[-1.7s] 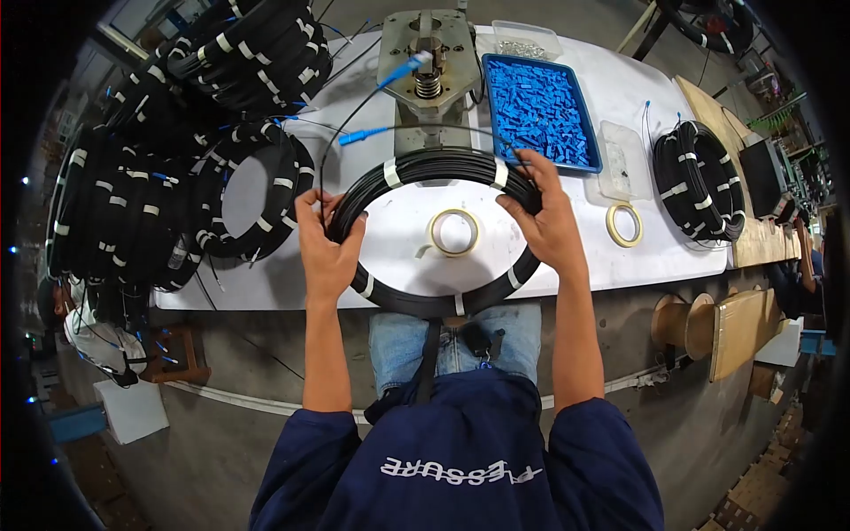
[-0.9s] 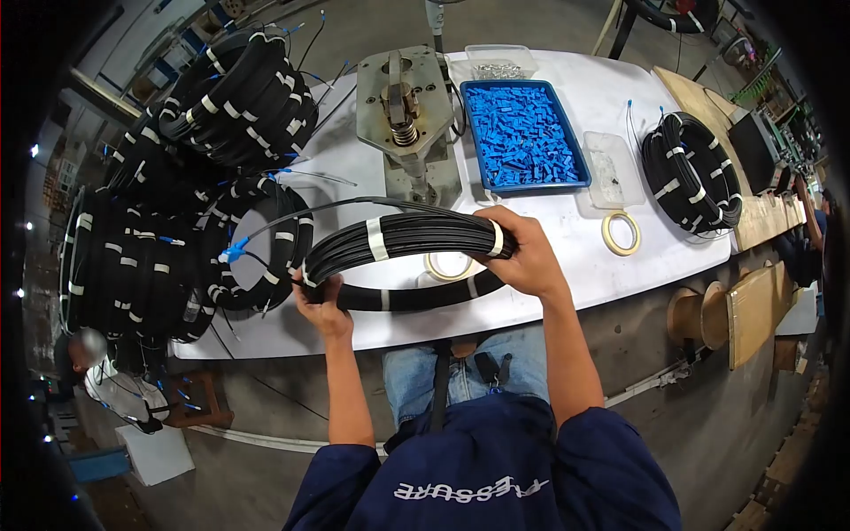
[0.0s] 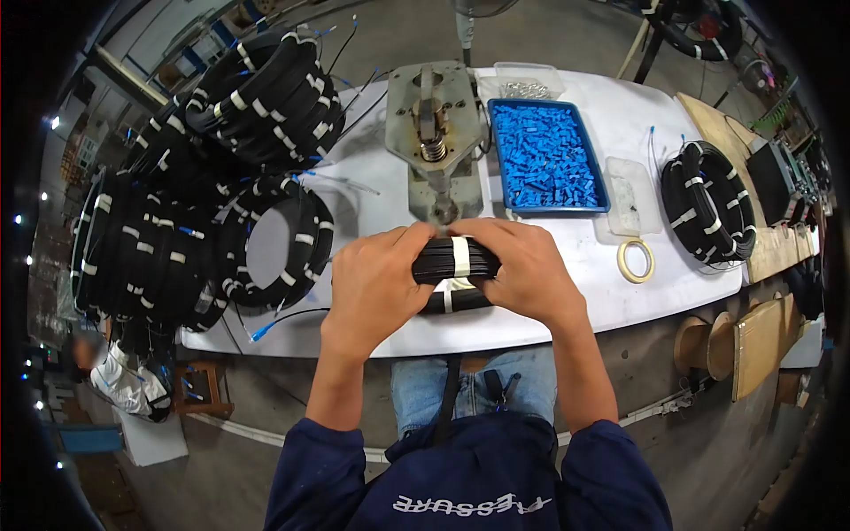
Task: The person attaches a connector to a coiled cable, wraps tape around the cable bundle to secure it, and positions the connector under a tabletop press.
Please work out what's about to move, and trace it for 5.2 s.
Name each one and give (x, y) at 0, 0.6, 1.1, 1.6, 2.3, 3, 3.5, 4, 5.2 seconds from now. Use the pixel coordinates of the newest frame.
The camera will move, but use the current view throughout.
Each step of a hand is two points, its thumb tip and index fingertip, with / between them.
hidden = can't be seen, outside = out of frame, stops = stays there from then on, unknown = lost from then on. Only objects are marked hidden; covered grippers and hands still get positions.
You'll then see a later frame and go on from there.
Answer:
black cable coil with blue connectors: (445, 272) (428, 279) (438, 272) (448, 269) (443, 270) (443, 268) (453, 269) (453, 268) (466, 257)
roll of masking tape: (454, 284) (454, 284) (454, 284) (454, 284) (454, 284) (454, 284) (454, 284) (454, 284) (492, 272)
left hand: (422, 278)/(428, 232) (423, 285)/(413, 248) (409, 265)/(400, 244) (413, 258)/(413, 237) (404, 250)/(399, 233) (434, 251)/(433, 231) (442, 247)/(437, 229) (445, 245)/(442, 226) (476, 232)/(451, 201)
right hand: (480, 269)/(462, 233) (472, 268)/(463, 235) (488, 271)/(473, 226) (485, 267)/(471, 231) (492, 277)/(483, 225) (481, 250)/(472, 218) (499, 240)/(486, 213) (505, 253)/(511, 235) (499, 251)/(481, 252)

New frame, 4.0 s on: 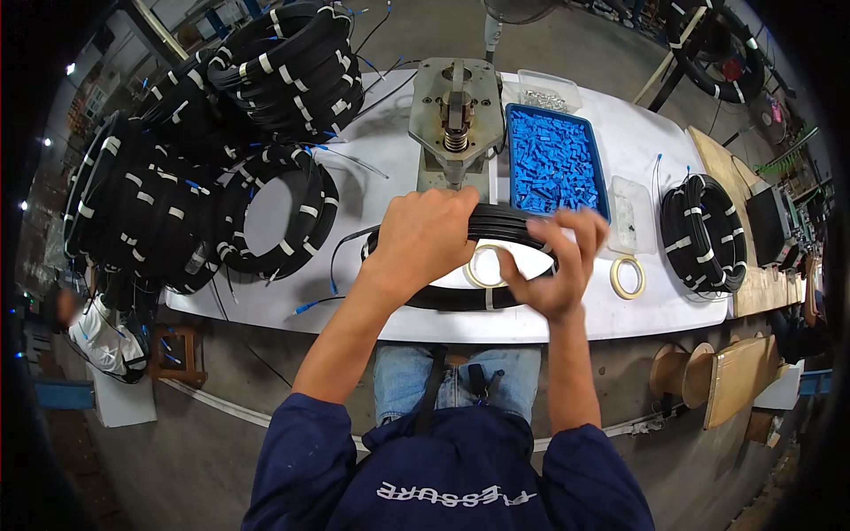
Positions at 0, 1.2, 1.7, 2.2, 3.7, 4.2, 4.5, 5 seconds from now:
black cable coil with blue connectors: (462, 255) (476, 246) (467, 246) (480, 256) (492, 261) (490, 264) (481, 267) (477, 274)
roll of masking tape: (490, 264) (499, 263) (491, 267) (487, 277) (495, 222) (496, 195) (500, 192) (484, 176)
left hand: (458, 232)/(458, 213) (490, 223)/(469, 191) (475, 208)/(483, 185) (466, 275)/(501, 202) (516, 228)/(506, 199) (511, 234)/(516, 195) (510, 242)/(511, 209) (513, 250)/(509, 169)
right hand: (517, 246)/(528, 228) (507, 245)/(490, 245) (501, 262)/(492, 236) (508, 251)/(477, 250) (473, 259)/(477, 239) (482, 236)/(506, 214) (572, 231)/(562, 244) (506, 181)/(480, 151)

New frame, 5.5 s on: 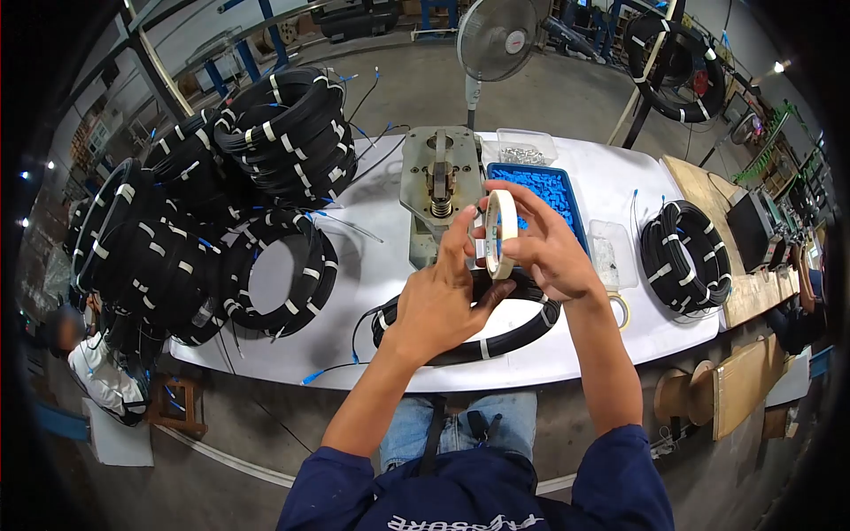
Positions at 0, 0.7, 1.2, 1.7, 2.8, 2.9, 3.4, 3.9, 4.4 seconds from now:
black cable coil with blue connectors: (465, 316) (459, 314) (446, 302) (448, 300) (469, 301) (468, 303) (474, 307) (483, 314) (479, 312)
roll of masking tape: (499, 235) (515, 270) (472, 301) (467, 295) (476, 308) (476, 310) (488, 315) stops
left hand: (508, 289)/(458, 210) (491, 275)/(476, 236) (463, 272)/(465, 241) (458, 263)/(455, 238) (481, 281)/(470, 244) (484, 283)/(475, 244) (490, 296)/(479, 258) (483, 297)/(491, 268) (471, 292)/(478, 269)
right hand: (500, 247)/(489, 187) (525, 307)/(507, 211) (518, 350)/(520, 296) (466, 311)/(478, 299) (480, 286)/(466, 281) (481, 284)/(466, 288) (492, 295)/(482, 300) (466, 311)/(468, 310) (488, 315)/(491, 306)

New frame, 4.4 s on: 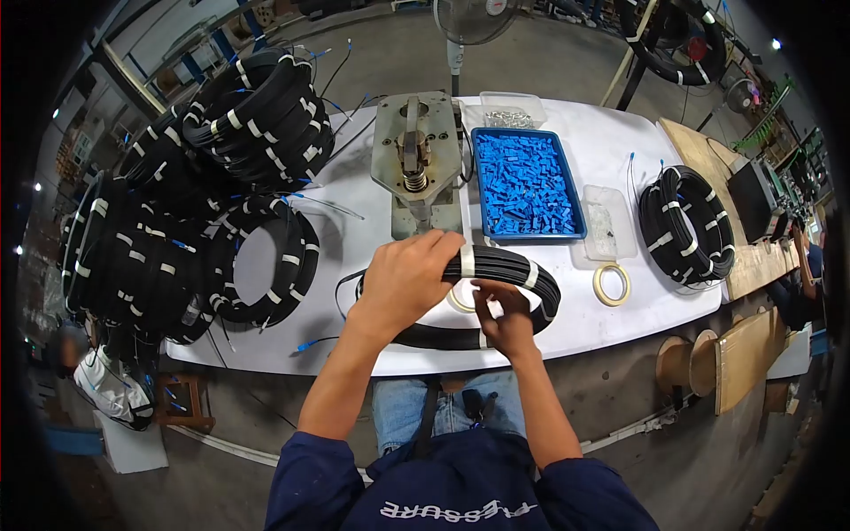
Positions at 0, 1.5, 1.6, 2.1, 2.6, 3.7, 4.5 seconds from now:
black cable coil with blue connectors: (460, 296) (401, 244) (395, 247) (393, 263) (407, 296) (432, 291) (425, 289)
left hand: (450, 274)/(456, 248) (313, 286)/(311, 284) (315, 288)/(316, 295) (337, 302)/(344, 297) (361, 296)/(348, 277) (419, 254)/(407, 251) (397, 241)/(425, 220)
right hand: (474, 295)/(477, 285) (489, 270)/(494, 263) (485, 269)/(491, 259) (492, 277)/(496, 244) (478, 295)/(465, 261) (482, 229)/(491, 220) (459, 283)/(447, 196)

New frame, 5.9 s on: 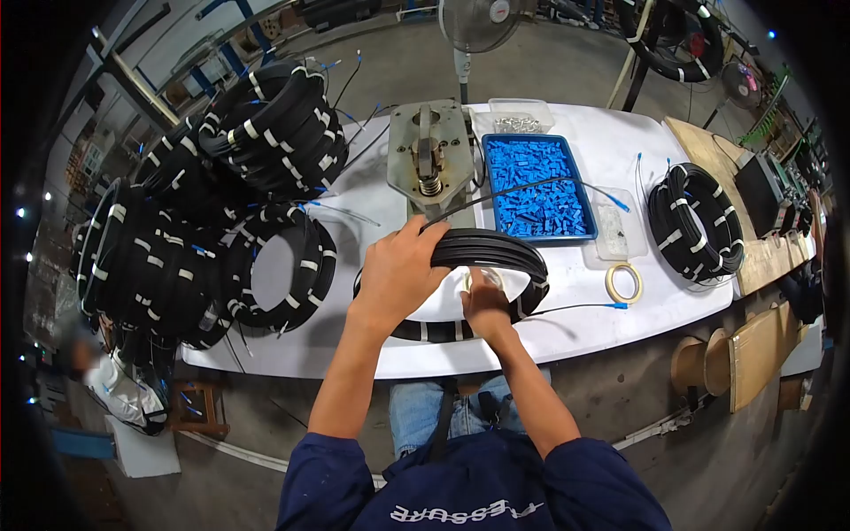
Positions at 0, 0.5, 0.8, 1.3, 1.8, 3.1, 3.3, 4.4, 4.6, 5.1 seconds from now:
roll of masking tape: (483, 283) (475, 310) (470, 302) (469, 302) (464, 277) (451, 223) (442, 222) (439, 198) (444, 188) (468, 186)
left hand: (442, 265)/(443, 227) (446, 255)/(460, 228) (450, 251)/(455, 229) (471, 263)/(450, 227) (459, 267)/(439, 231) (462, 281)/(438, 236) (454, 279)/(434, 238) (461, 280)/(428, 204) (462, 279)/(422, 192) (456, 265)/(431, 176)
right hand: (465, 294)/(472, 274) (472, 315)/(503, 311) (462, 301)/(497, 301) (465, 290)/(493, 297) (455, 270)/(467, 268) (455, 276)/(467, 254) (461, 292)/(470, 277) (461, 193)/(451, 184) (464, 179)/(460, 180) (468, 199)/(476, 166)

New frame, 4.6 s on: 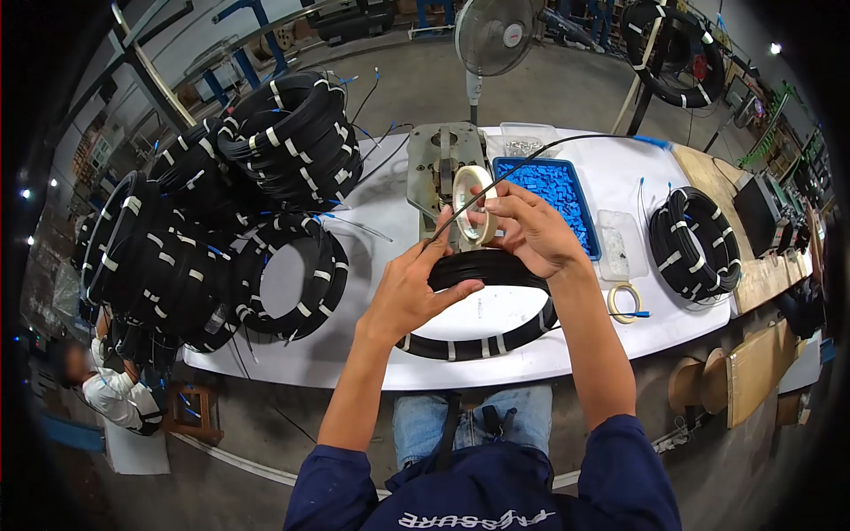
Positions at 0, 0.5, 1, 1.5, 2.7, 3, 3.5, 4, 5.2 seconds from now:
black cable coil with blue connectors: (471, 304) (469, 291) (448, 282) (446, 282) (440, 280) (441, 279) (447, 289) (448, 295) (459, 297)
roll of masking tape: (474, 206) (494, 206) (479, 235) (486, 297) (498, 287) (467, 319) (448, 293) (442, 289) (454, 323)
left hand: (480, 292)/(447, 209) (474, 279)/(456, 195) (463, 262)/(453, 211) (460, 258)/(446, 221) (457, 249)/(450, 221) (445, 246)/(438, 219) (443, 249)/(434, 226) (449, 266)/(432, 237) (447, 267)/(446, 236)
right hand: (488, 198)/(483, 199) (491, 217)/(498, 187) (474, 269)/(507, 164) (476, 344)/(517, 227) (498, 333)/(495, 236) (466, 358)/(461, 278) (447, 321)/(443, 262) (438, 320)/(447, 270) (465, 280)/(461, 282)

